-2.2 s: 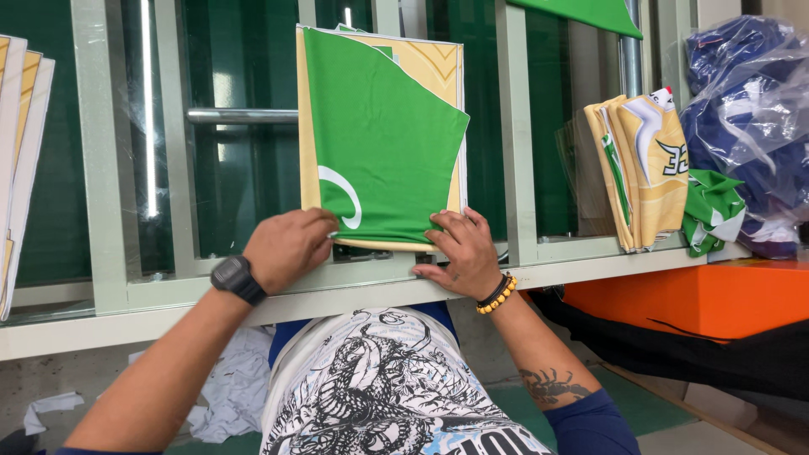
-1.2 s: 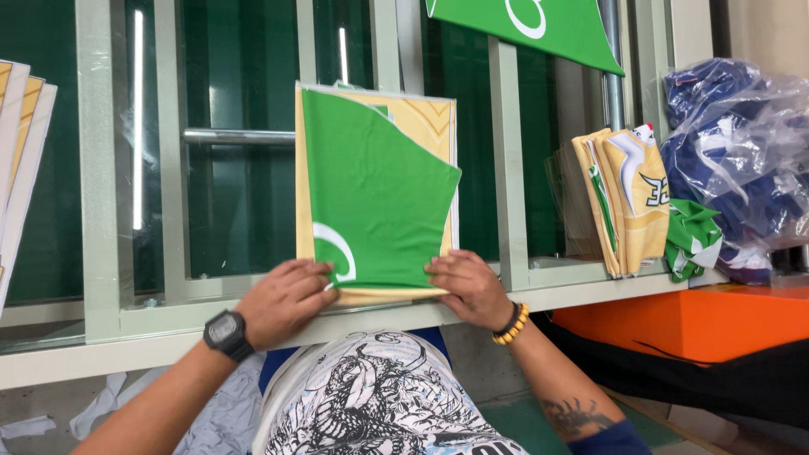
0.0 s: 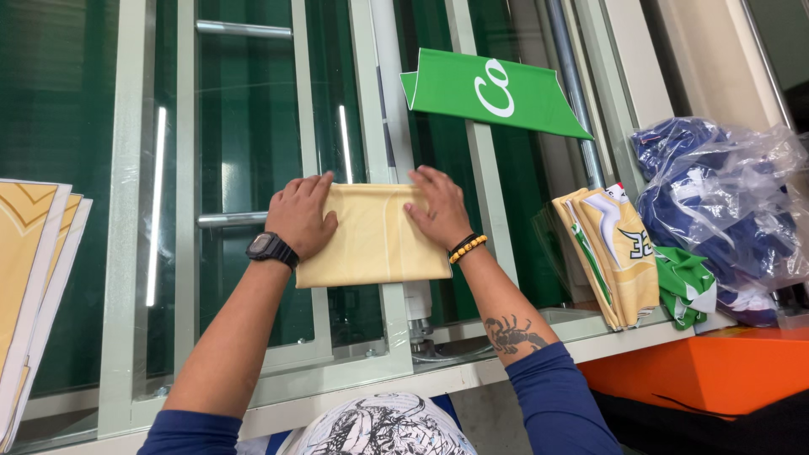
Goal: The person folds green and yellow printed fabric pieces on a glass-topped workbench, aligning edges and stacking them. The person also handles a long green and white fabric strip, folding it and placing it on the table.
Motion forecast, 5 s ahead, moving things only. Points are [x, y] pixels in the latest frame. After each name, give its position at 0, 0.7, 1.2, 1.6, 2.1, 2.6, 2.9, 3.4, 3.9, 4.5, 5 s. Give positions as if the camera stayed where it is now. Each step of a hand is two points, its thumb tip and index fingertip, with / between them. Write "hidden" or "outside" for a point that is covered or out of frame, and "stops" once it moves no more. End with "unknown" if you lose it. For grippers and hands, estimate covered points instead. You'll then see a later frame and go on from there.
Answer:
yellow jersey fabric panels: [373, 235] [378, 204] [381, 242] [379, 253] [382, 248] [376, 246] [373, 251] [509, 281] [701, 270] [686, 263] [677, 262]
green fabric piece with white lettering: hidden [372, 176] [384, 284] [382, 277] [349, 223] [343, 220] [340, 218] [463, 250] [640, 278] [623, 278] [621, 278]
left hand: [331, 211]/[329, 169] [321, 202]/[320, 189] [331, 287]/[336, 281] [331, 293]/[333, 278] [323, 235]/[319, 230] [336, 233]/[326, 205] [336, 247]/[320, 219] [443, 255]/[439, 224] [627, 241]/[659, 244] [599, 234]/[639, 238] [595, 231]/[641, 234]
right hand: [407, 207]/[412, 174] [426, 197]/[430, 182] [433, 271]/[435, 268] [437, 280]/[440, 267] [432, 225]/[436, 204] [413, 223]/[424, 195] [384, 241]/[385, 213] [488, 299]/[488, 272] [657, 316]/[675, 294] [642, 324]/[659, 295] [634, 328]/[653, 299]

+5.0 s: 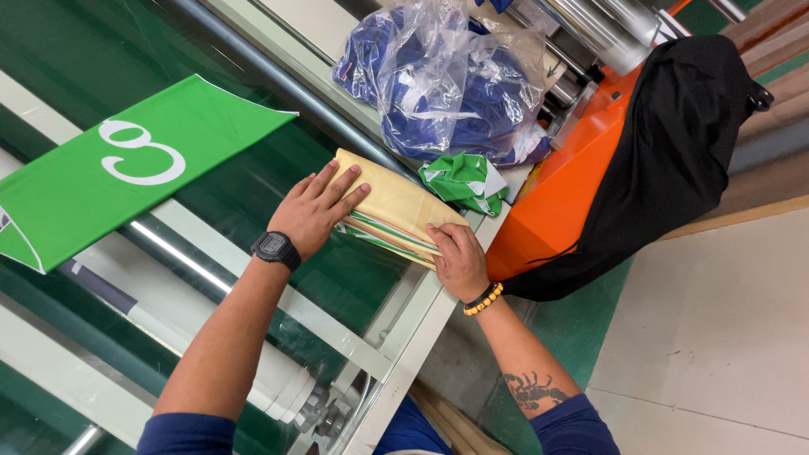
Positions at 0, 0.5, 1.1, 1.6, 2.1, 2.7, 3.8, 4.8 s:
yellow jersey fabric panels: [394, 205] [410, 175] stops
yellow jersey panels with Maritime print: outside outside outside outside outside outside outside [179, 322]
left hand: [337, 210]/[368, 183] [280, 261]/[264, 218] [164, 415]/[122, 396] outside outside outside outside outside
right hand: [442, 253]/[429, 225] [404, 245]/[415, 205] [343, 200]/[332, 124] [245, 212]/[228, 161] [183, 450]/[142, 428] outside outside [285, 369]/[273, 371]

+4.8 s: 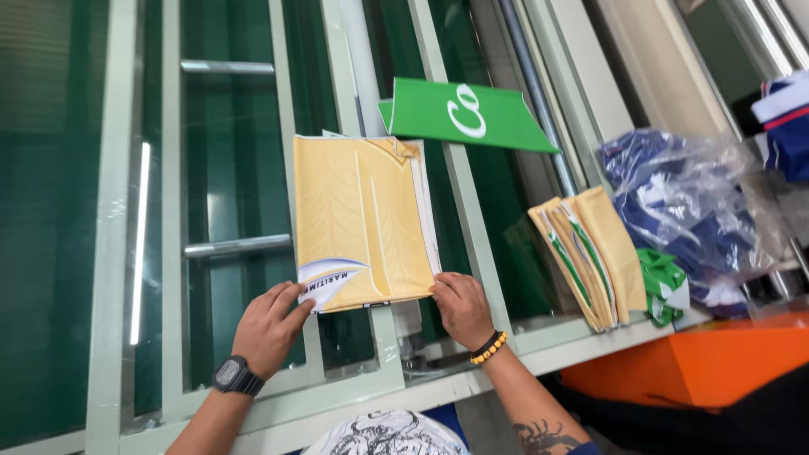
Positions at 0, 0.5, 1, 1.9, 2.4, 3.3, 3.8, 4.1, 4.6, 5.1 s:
yellow jersey panels with Maritime print: [363, 221] [354, 269] stops
green fabric piece with white "Co" lettering: [465, 114] [465, 114] [465, 101] [459, 76] [443, 82] [338, 282] [270, 274] [269, 276] [309, 288] [352, 294]
left hand: [301, 316]/[311, 301] [308, 359]/[304, 327] [312, 238]/[310, 219] [391, 34]/[387, 27] [300, 71]/[304, 62] [246, 345]/[237, 338] [258, 335]/[220, 308] [263, 340]/[230, 307] [274, 327]/[271, 313] [217, 231]/[214, 198]
right hand: [438, 294]/[434, 287] [451, 198]/[452, 190] [476, 85]/[475, 82] [535, 51]/[538, 47] [569, 89]/[578, 75] [436, 344]/[434, 340] [268, 336]/[243, 328] [274, 337]/[248, 325] [349, 261]/[347, 244] [491, 184]/[501, 159]

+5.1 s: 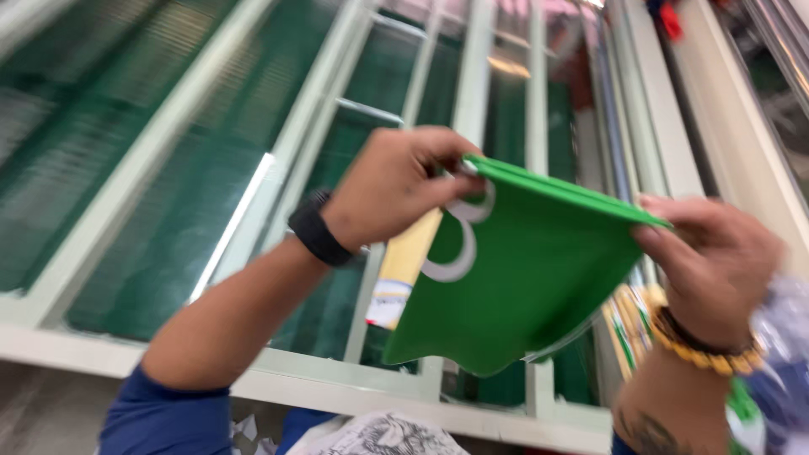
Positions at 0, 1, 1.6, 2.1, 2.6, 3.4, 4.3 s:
yellow jersey panels with Maritime print: [411, 259] [411, 259] [411, 259] [558, 260] [549, 273] [528, 257] [526, 250]
green fabric piece with white "Co" lettering: [518, 265] [469, 282] [472, 276] [475, 269] [461, 304] hidden hidden
left hand: [474, 184]/[481, 166] [415, 339]/[422, 328] [415, 338]/[422, 326] [425, 312]/[426, 303] [405, 367]/[410, 356] [438, 255]/[427, 247] [436, 268]/[434, 250]
right hand: [644, 228]/[657, 213] [492, 364]/[496, 356] [487, 362]/[491, 353] [464, 360]/[486, 344] [494, 394]/[485, 380] [497, 280]/[500, 284] [488, 285]/[496, 271]

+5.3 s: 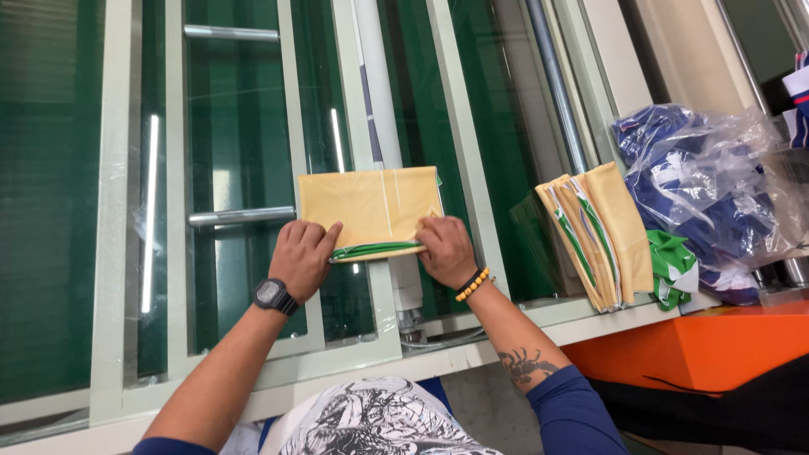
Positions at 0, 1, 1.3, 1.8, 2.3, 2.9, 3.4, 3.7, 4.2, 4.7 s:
yellow jersey panels with Maritime print: [370, 215] [377, 246] [384, 237] [370, 237] [375, 246] [475, 291] [674, 289] [669, 269] [673, 259] [733, 268]
green fabric piece with white "Co" lettering: [375, 249] [348, 222] hidden hidden hidden [447, 256] hidden hidden hidden hidden
left hand: [327, 252]/[342, 225] [334, 231]/[320, 221] [328, 209]/[323, 208] [327, 207]/[316, 204] [336, 243]/[327, 214] [431, 265]/[422, 241] [630, 247]/[616, 232] [637, 217]/[614, 213] [637, 207]/[611, 205] [688, 225]/[686, 210]
right hand: [420, 241]/[416, 229] [421, 229]/[423, 224] [427, 220]/[431, 216] [387, 249]/[396, 200] [389, 252]/[393, 220] [478, 313]/[481, 289] [659, 315]/[642, 307] [663, 291]/[649, 290] [665, 287]/[657, 284] [670, 287]/[710, 270]

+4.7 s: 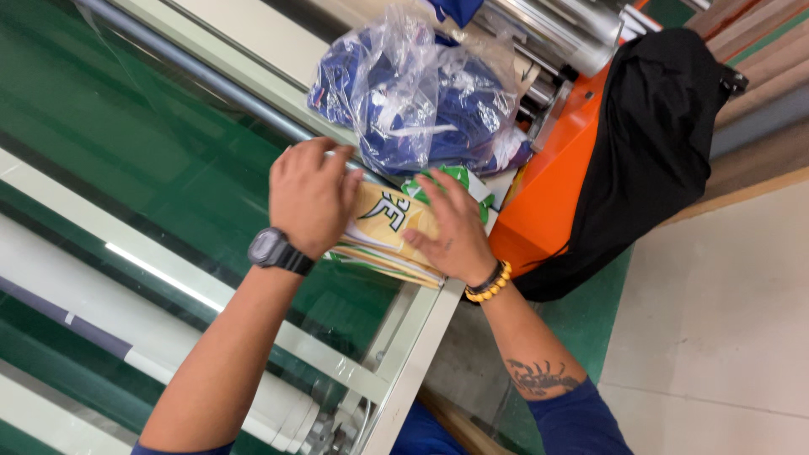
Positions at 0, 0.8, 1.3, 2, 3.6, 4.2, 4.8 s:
bunch of green and white fabric strips: [455, 190] [455, 190] [455, 190] [455, 190] [564, 88] outside outside
beige plastic stool: [461, 430] [461, 430] outside [494, 454] hidden hidden hidden
left hand: [358, 175]/[348, 154] [365, 218]/[352, 165] outside outside [237, 444]/[198, 448] outside outside
right hand: [404, 237]/[426, 183] [391, 259]/[416, 188] [492, 441]/[508, 425] [481, 411]/[500, 403] [546, 113]/[566, 71] outside outside

